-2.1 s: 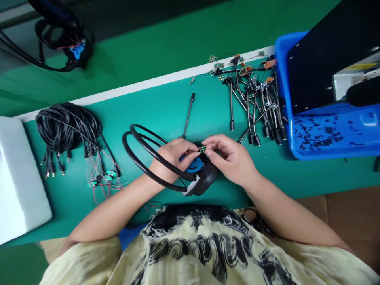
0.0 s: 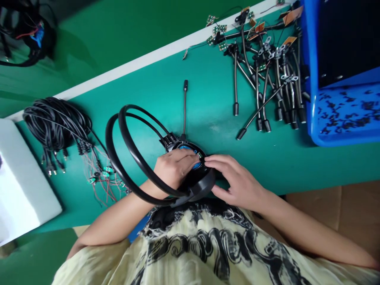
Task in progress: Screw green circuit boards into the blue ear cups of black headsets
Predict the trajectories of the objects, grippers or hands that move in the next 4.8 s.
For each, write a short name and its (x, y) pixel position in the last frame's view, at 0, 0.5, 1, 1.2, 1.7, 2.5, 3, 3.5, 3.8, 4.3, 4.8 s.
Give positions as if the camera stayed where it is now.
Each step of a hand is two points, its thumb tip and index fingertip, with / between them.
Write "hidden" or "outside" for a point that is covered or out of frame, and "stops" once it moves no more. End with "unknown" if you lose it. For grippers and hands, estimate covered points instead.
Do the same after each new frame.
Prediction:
black headset with blue ear cups: (185, 170) (182, 170) (181, 163) (180, 170) (185, 167) (185, 169) (186, 164) (187, 165) (184, 163) (182, 168) (186, 167)
black electric screwdriver: hidden hidden hidden hidden (350, 88) (313, 94) (272, 112) (291, 98) hidden hidden hidden
left hand: (199, 162)/(200, 159) (196, 161)/(199, 157) (195, 159)/(196, 155) (197, 160)/(198, 157) (199, 162)/(198, 158) (196, 161)/(197, 158) (195, 160)/(198, 157) (196, 160)/(199, 153) (188, 166)/(192, 162) (187, 177)/(192, 163) (194, 179)/(201, 162)

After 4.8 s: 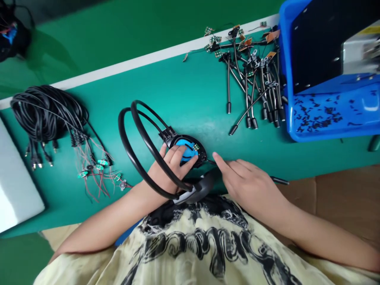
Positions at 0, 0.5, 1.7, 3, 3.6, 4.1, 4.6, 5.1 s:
black headset with blue ear cups: (183, 160) (182, 161) (182, 161) (188, 160) (169, 172) (171, 171) (173, 170) (176, 168)
small green circuit board: (195, 147) (196, 147) (195, 148) (197, 149) (164, 161) hidden hidden hidden
coiled black cable with green circuit board: hidden hidden hidden hidden hidden (39, 124) outside outside
left hand: (190, 172)/(197, 156) (187, 175)/(195, 156) (188, 170)/(199, 161) (191, 177)/(202, 168) (183, 206)/(188, 192) (109, 164)/(107, 159) (84, 158)/(93, 155) (107, 164)/(117, 161)
right hand: (227, 174)/(212, 157) (217, 175)/(203, 163) (214, 172)/(203, 162) (216, 176)/(205, 168) (182, 183)/(163, 166) unknown

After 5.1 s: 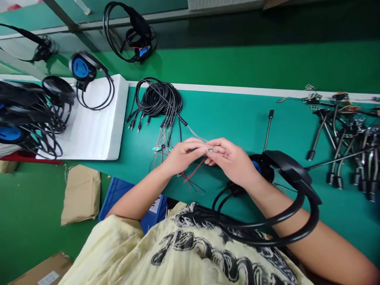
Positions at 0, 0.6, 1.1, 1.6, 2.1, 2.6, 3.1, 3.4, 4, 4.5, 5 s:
black headset with blue ear cups: (273, 178) (280, 179) (268, 178) (269, 182) (269, 178) (269, 179) (259, 181) (260, 176) (255, 172) (254, 171) (244, 164)
coiled black cable with green circuit board: (159, 99) (142, 64) (217, 129) (214, 126) (210, 126) (210, 126) (217, 126) (218, 126) (220, 125) (219, 125) (222, 123)
left hand: (204, 147)/(205, 148) (132, 67)/(130, 52) (225, 130)/(230, 120) (248, 178)/(252, 181) (224, 174)/(225, 175) (231, 189)/(236, 176) (240, 180)/(246, 171) (259, 175)/(256, 169) (266, 172)/(265, 166) (265, 171)/(263, 165) (262, 168)/(260, 161)
right hand: (206, 153)/(206, 147) (213, 157)/(214, 154) (239, 176)/(241, 171) (247, 190)/(249, 181) (238, 175)/(232, 169) (233, 177)/(231, 173) (257, 189)/(260, 181) (265, 179)/(268, 168) (264, 177)/(268, 162) (262, 177)/(263, 163) unknown

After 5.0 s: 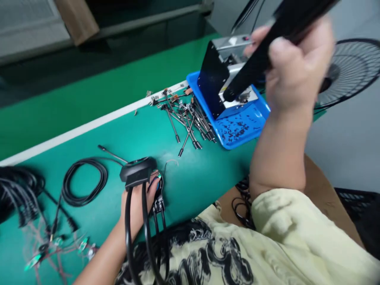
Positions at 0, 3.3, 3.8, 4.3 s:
black electric screwdriver: (279, 36) (158, 142) (173, 133) (191, 122)
right hand: (269, 48)/(264, 24) (139, 175)/(143, 140) unknown

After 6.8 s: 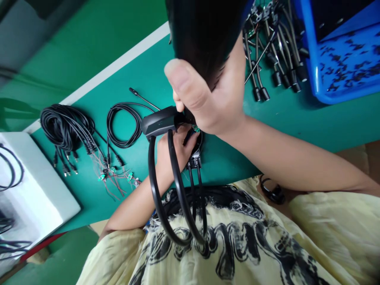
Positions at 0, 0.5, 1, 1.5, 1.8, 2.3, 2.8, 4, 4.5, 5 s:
black headset with blue ear cups: (177, 150) (176, 149) (177, 150) (181, 147) (181, 147) (188, 147) (192, 146) (188, 138) (188, 133) (191, 134)
black electric screwdriver: (205, 36) (187, 21) hidden hidden hidden hidden hidden hidden hidden hidden
coiled black cable with green circuit board: (125, 125) (123, 126) (123, 128) (122, 125) (122, 125) (118, 129) (119, 131) (119, 132) (121, 130) (125, 131)
left hand: (197, 133)/(192, 127) (196, 133)/(192, 127) (196, 134)/(192, 127) (196, 135)/(191, 129) (197, 134)/(191, 128) (156, 156)/(160, 142) (165, 154)/(166, 146) (177, 136)/(179, 115) (179, 138)/(174, 104) (178, 136)/(175, 105)
right hand: (150, 66)/outside (145, 72)/(162, 35) unknown

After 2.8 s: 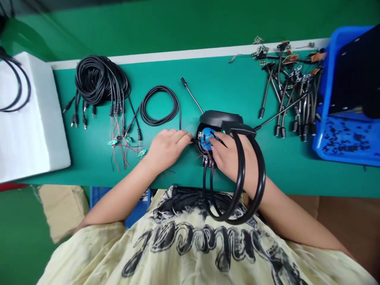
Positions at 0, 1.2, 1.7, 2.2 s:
black headset with blue ear cups: (217, 146) (219, 138) stops
left hand: (191, 143)/(192, 137) (208, 133)/(223, 116) (207, 135)/(222, 106) (207, 133)/(224, 107)
right hand: (215, 148)/(208, 139) (220, 130)/(219, 131) (221, 116)/(221, 115) (217, 116)/(215, 115)

